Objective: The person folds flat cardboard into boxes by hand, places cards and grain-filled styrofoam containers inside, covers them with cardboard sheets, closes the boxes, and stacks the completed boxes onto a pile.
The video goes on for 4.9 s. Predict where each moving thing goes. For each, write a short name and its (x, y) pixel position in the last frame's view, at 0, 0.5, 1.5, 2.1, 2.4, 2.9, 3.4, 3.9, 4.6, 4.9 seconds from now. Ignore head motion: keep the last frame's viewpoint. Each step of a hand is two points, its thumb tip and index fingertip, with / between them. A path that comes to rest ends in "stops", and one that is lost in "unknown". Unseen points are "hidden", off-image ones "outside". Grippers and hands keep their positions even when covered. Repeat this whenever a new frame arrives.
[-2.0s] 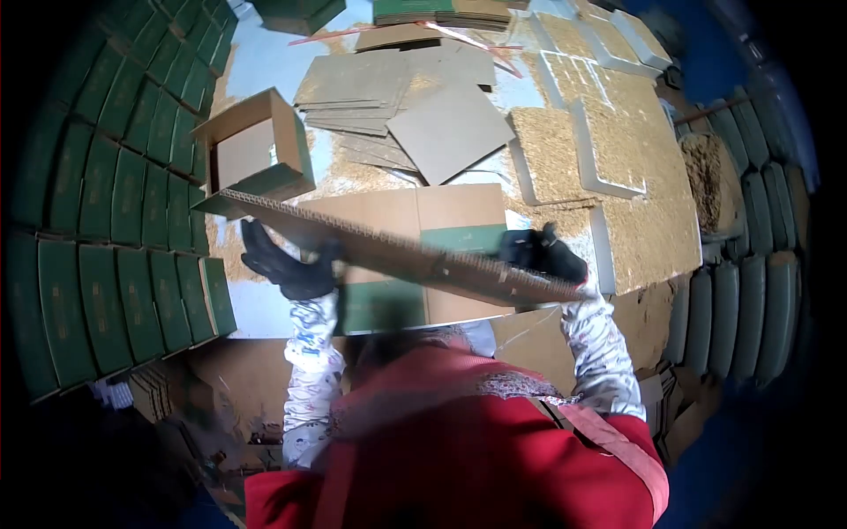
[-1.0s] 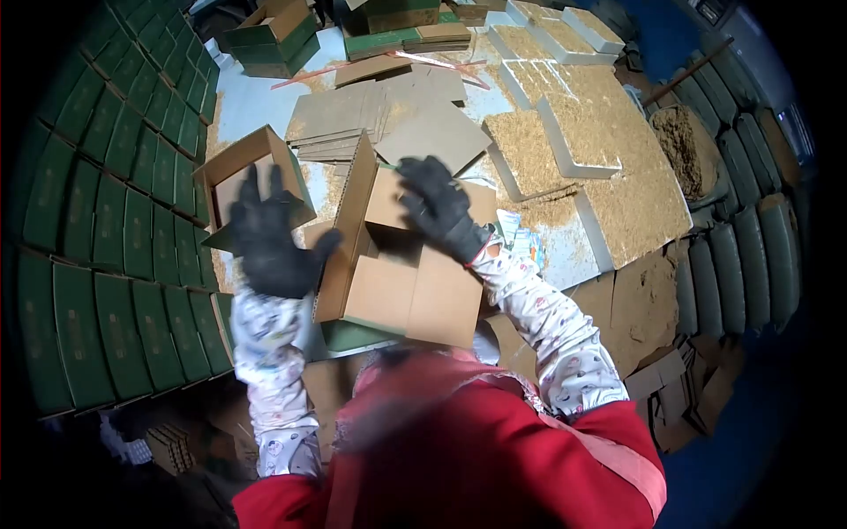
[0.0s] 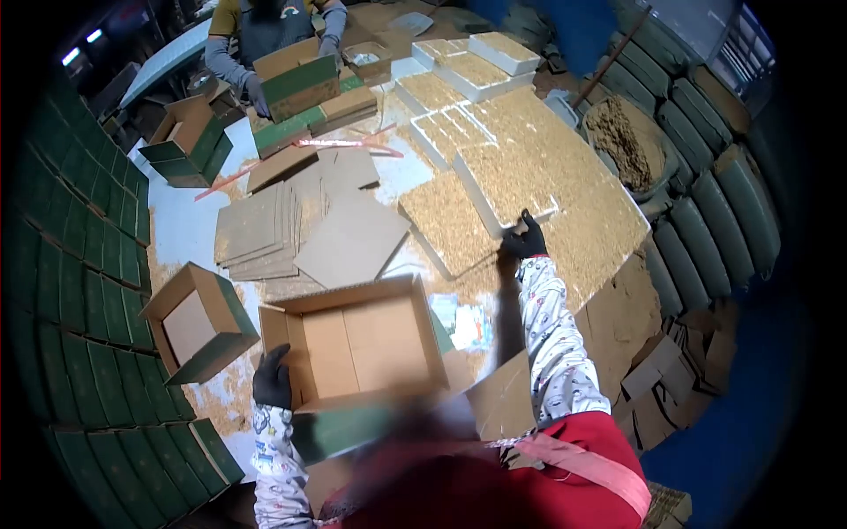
green and brown cardboard box: (355, 346) (352, 347) (360, 345) (360, 345) (360, 345) (360, 345) (340, 354) (223, 261) (174, 316) (174, 316)
green and brown cardboard box: (199, 324) (199, 324) (199, 324) (199, 324) (199, 324) (199, 324) (199, 324) (200, 328) (208, 357) (208, 357)
green and brown cardboard box: (364, 426) (364, 426) (364, 426) (364, 426) (364, 426) (364, 426) (364, 426) (364, 426) (364, 426) (345, 372)
grain-filled styrofoam tray: (507, 185) (493, 169) (352, 345) (371, 342) (371, 342) hidden hidden hidden hidden hidden
flat cardboard sheet: (352, 239) (352, 239) (352, 239) (345, 237) (315, 236) (349, 345) (159, 325) stops
small colorful printed card: hidden hidden hidden hidden (456, 304) (381, 339) (172, 322) stops
left hand: (280, 369)/(285, 347) (278, 363)/(283, 342) (272, 286)/(270, 267) (306, 247)/(301, 241) (281, 298)/(275, 301) (307, 400)/(321, 378) (299, 379)/(288, 356) (177, 371)/(179, 362) (251, 403)/(251, 396) (253, 401)/(242, 397)
right hand: (518, 212)/(513, 213) (504, 197)/(513, 189) (414, 353)/(415, 336) (450, 310)/(459, 308) (472, 300)/(476, 299) (432, 360)/(422, 337) (391, 329)/(395, 321) (270, 249)/(265, 253) (379, 318)/(395, 298) (430, 335)/(432, 317)

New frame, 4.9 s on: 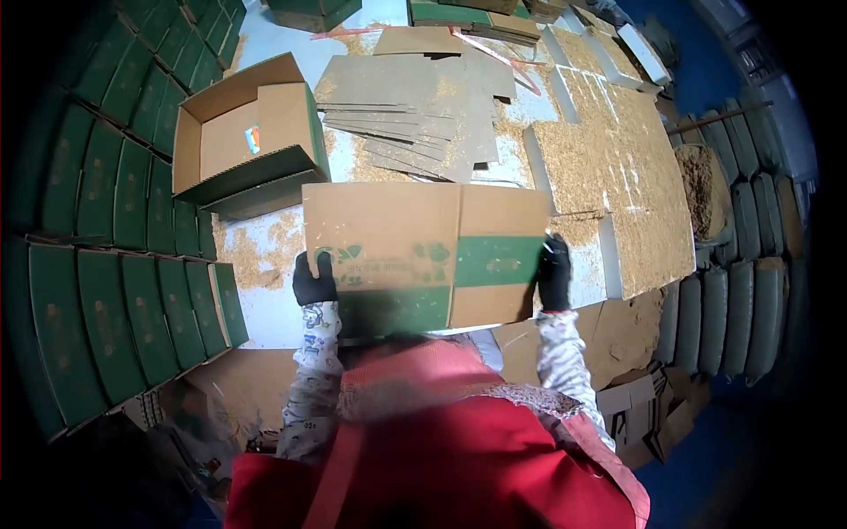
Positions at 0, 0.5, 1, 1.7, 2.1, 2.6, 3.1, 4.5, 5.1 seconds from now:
green and brown cardboard box: (426, 258) (464, 281) (450, 280) (404, 247) (460, 230) (459, 230) (457, 229) (477, 243) (477, 243)
grain-filled styrofoam tray: (566, 168) (566, 168) (566, 168) (566, 168) (566, 168) (564, 170) (567, 152) (463, 234) (457, 248)
flat cardboard sheet: hidden hidden hidden hidden hidden hidden hidden (371, 76) (347, 86)
left hand: (326, 253)/(311, 246) (456, 344)/(447, 325) (449, 311)/(454, 263) (354, 268)/(369, 241) (385, 227)/(400, 202) (385, 224)/(403, 202) (392, 216)/(402, 201) (398, 96)/(381, 88) (374, 96)/(366, 92)
right hand: (545, 251)/(548, 237) (494, 281)/(483, 221) (516, 295)/(502, 291) (462, 295)/(461, 269) (519, 278)/(517, 259) (555, 204)/(560, 208) (568, 177)/(593, 188) (518, 244)/(522, 232) (551, 265)/(559, 262)

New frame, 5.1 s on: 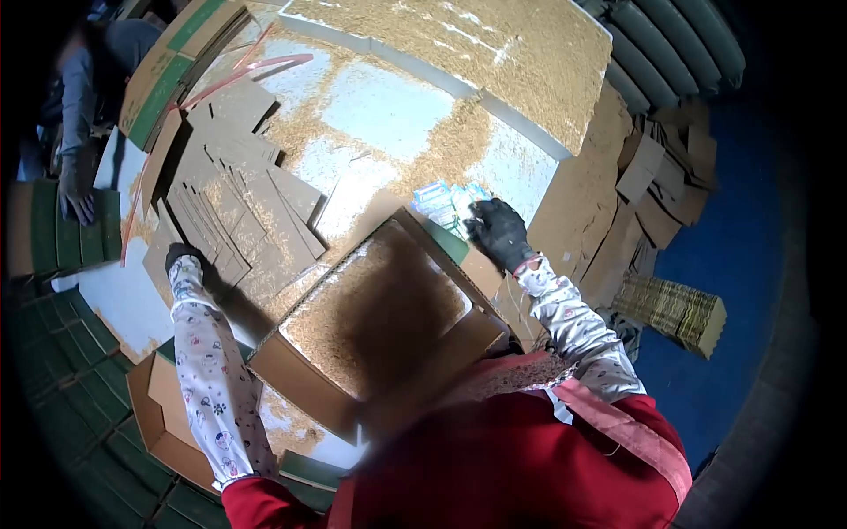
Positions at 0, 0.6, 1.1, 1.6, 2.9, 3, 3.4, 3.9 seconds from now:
green and brown cardboard box: (377, 324) (377, 324) (360, 329) (366, 333) (162, 420) stops
green and brown cardboard box: (457, 251) (457, 251) (457, 251) (457, 251) (457, 251) (457, 251) (389, 300) (409, 287)
flat cardboard sheet: (179, 258) (205, 331) (160, 451) stops
small colorful printed card: (468, 205) (454, 166) (363, 245) (163, 447) stops
pile of cardboard sheets: (241, 205) (241, 205) (241, 205) (241, 205) (194, 276) (205, 250) (241, 179) (268, 179)
left hand: (197, 250)/(189, 254) (289, 457)/(199, 454) (350, 389)/(322, 368) (328, 391)/(290, 370) (214, 443)/(213, 434) (228, 443)/(227, 437) (352, 375)/(322, 375) (317, 385)/(320, 398)
right hand: (470, 221)/(475, 206) (481, 182)/(488, 175) (441, 328)/(433, 319) (445, 291)/(425, 237) (198, 351)/(177, 329) (237, 311)/(210, 297) (334, 181)/(323, 161) (465, 133)/(449, 153)

